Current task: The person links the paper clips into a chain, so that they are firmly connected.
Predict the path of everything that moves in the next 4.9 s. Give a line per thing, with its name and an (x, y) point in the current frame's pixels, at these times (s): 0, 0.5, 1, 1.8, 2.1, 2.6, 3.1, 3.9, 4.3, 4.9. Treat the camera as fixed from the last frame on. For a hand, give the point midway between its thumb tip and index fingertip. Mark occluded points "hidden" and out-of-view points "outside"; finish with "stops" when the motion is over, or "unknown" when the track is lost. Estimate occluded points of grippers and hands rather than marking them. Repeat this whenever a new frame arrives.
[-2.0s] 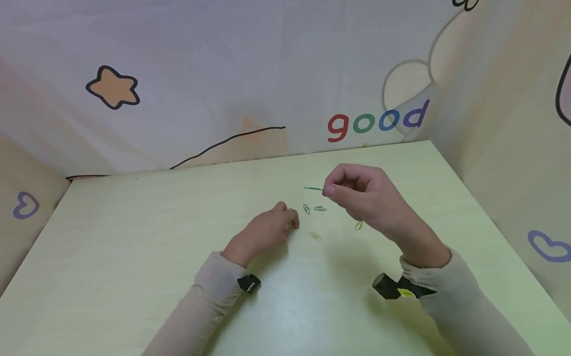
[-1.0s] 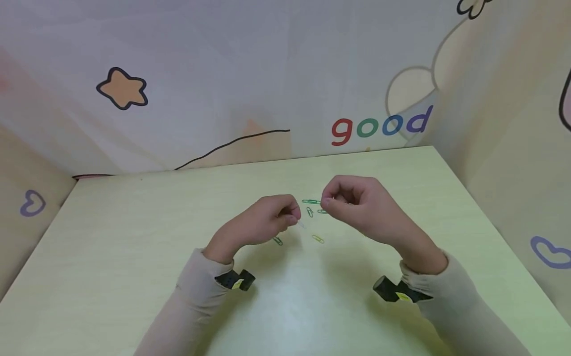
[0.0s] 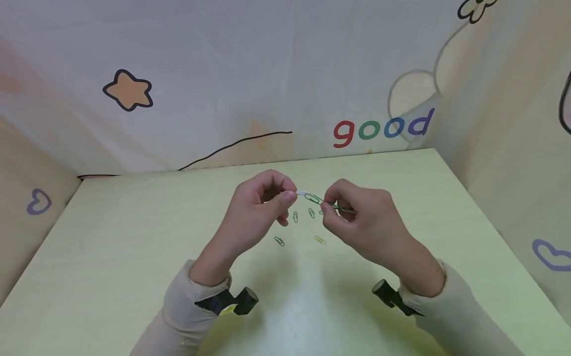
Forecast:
paper clip chain: (319, 201) (324, 199) (318, 202) (312, 211) (313, 213) (315, 213) (320, 210) (319, 211) (315, 212) (322, 232)
white paper clip: (302, 193) (304, 190) (303, 195) (303, 201) (303, 203) (304, 204) (306, 204) (303, 201) (303, 200) (309, 206)
left hand: (297, 195) (299, 195) (301, 196) (302, 199) (303, 201) (305, 202) (303, 200) (299, 198) (301, 197) (308, 204)
right hand: (327, 207) (329, 204) (325, 209) (318, 218) (320, 221) (324, 221) (328, 216) (329, 220) (321, 216) (314, 215)

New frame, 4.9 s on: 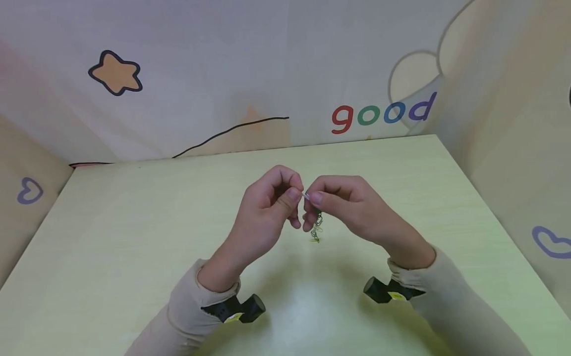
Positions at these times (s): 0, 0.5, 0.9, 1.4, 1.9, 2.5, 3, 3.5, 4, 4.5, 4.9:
paper clip chain: (318, 222) (318, 228) (330, 221) (369, 224) (368, 208) (366, 207) (362, 210) (352, 217) (351, 218) (353, 221) (360, 224)
white paper clip: (305, 195) (307, 199) (308, 194) (322, 177) (339, 162) (345, 156) (338, 162) (325, 176) (328, 178) stops
green paper clip: (293, 205) (293, 205) (293, 205) (293, 205) (293, 205) (293, 205) (291, 206) (289, 207) (299, 197) (318, 179) (323, 177)
left hand: (304, 193) (307, 197) (306, 192) (316, 175) (320, 221) (301, 207) (294, 204) (289, 210) (299, 191) (316, 183) (319, 181)
right hand: (310, 204) (309, 206) (313, 202) (331, 181) (351, 169) (355, 166) (348, 171) (335, 181) (337, 180) stops

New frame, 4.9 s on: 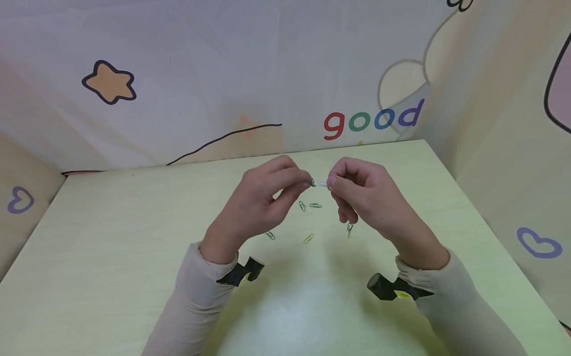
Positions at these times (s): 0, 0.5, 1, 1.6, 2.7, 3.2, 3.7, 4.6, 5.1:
paper clip chain: (350, 227) (363, 225) (304, 209) (345, 221) (359, 214) (365, 221) (370, 223) (356, 222) (355, 215)
green paper clip: (312, 183) (310, 175) (315, 179) (318, 178) (329, 169) (322, 176) (319, 181) (321, 169) (327, 165)
green paper clip: (302, 206) (302, 206) (302, 206) (302, 206) hidden hidden (303, 174) (312, 164) (314, 166)
left hand: (310, 186) (304, 177) (309, 182) (312, 180) (303, 203) (305, 203) (302, 176) (307, 163) (310, 165)
right hand: (330, 185) (333, 188) (315, 192) (328, 186) (341, 176) (335, 181) (330, 183) (331, 176) (340, 171)

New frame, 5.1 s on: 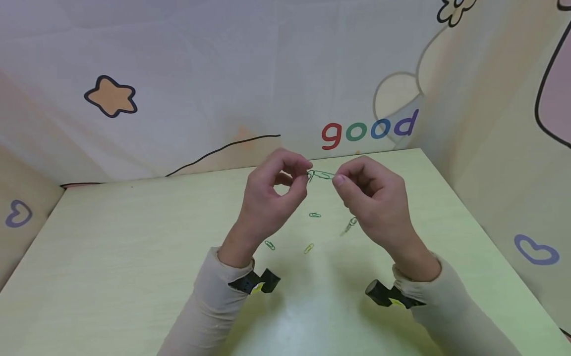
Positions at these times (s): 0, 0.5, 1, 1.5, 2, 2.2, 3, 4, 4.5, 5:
paper clip chain: (352, 223) (343, 222) (301, 209) (338, 239) (316, 225) (345, 238) (341, 191) (361, 226) (369, 228) (365, 227)
green paper clip: (310, 176) (306, 175) (313, 185) (313, 189) (312, 188) (309, 185) (311, 180) (327, 166) stops
left hand: (307, 175) (304, 166) (310, 171) (314, 173) (310, 170) (307, 169) (306, 165) (307, 246) stops
right hand: (337, 180) (332, 189) (316, 193) (320, 197) (317, 197) (315, 195) (321, 188) (340, 176) stops

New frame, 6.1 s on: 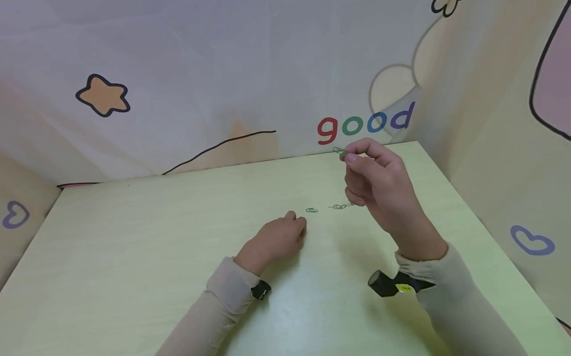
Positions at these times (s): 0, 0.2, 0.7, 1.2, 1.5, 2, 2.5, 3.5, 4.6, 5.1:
paper clip chain: (344, 206) (362, 226) (347, 194) (331, 213) (331, 223) (328, 223) (327, 226) (339, 231) (329, 240) (292, 230)
green paper clip: (339, 151) (343, 146) (341, 150) (321, 165) (310, 176) (307, 178) (304, 179) (308, 181) (305, 199) hidden
yellow paper clip: hidden hidden (306, 217) (298, 194) (293, 182) (297, 188) (298, 190) (292, 182) (302, 186) (314, 185)
left hand: (302, 234) (300, 238) (300, 219) (291, 199) (286, 191) (289, 196) (291, 197) (285, 190) (298, 194) (310, 195)
right hand: (345, 161) (345, 161) (342, 163) (326, 175) (319, 187) (316, 190) (314, 193) (320, 191) (314, 206) (320, 191)

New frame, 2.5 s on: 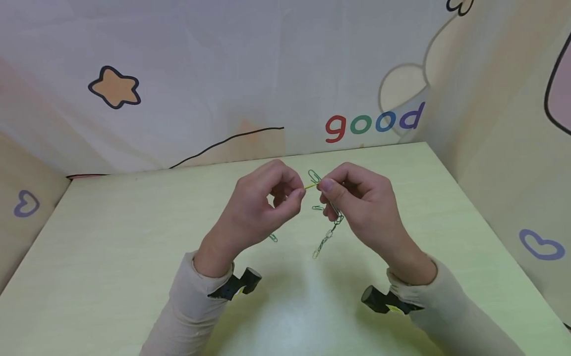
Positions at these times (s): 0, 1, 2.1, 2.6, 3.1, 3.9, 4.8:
paper clip chain: (335, 223) (348, 229) (338, 238) (300, 227) (337, 218) (344, 219) (336, 213)
green paper clip: (314, 176) (318, 178) (315, 197) hidden hidden hidden hidden
yellow paper clip: (310, 187) (303, 179) (313, 183) (325, 182) (336, 177) (334, 170) (330, 172)
green paper clip: (273, 237) (273, 237) (273, 237) (273, 237) (273, 237) (275, 238) (281, 226)
left hand: (300, 194) (294, 186) (308, 191) (319, 192) (309, 199) (274, 232) (276, 224)
right hand: (323, 190) (330, 188) (323, 203) (330, 189) (339, 181) stops

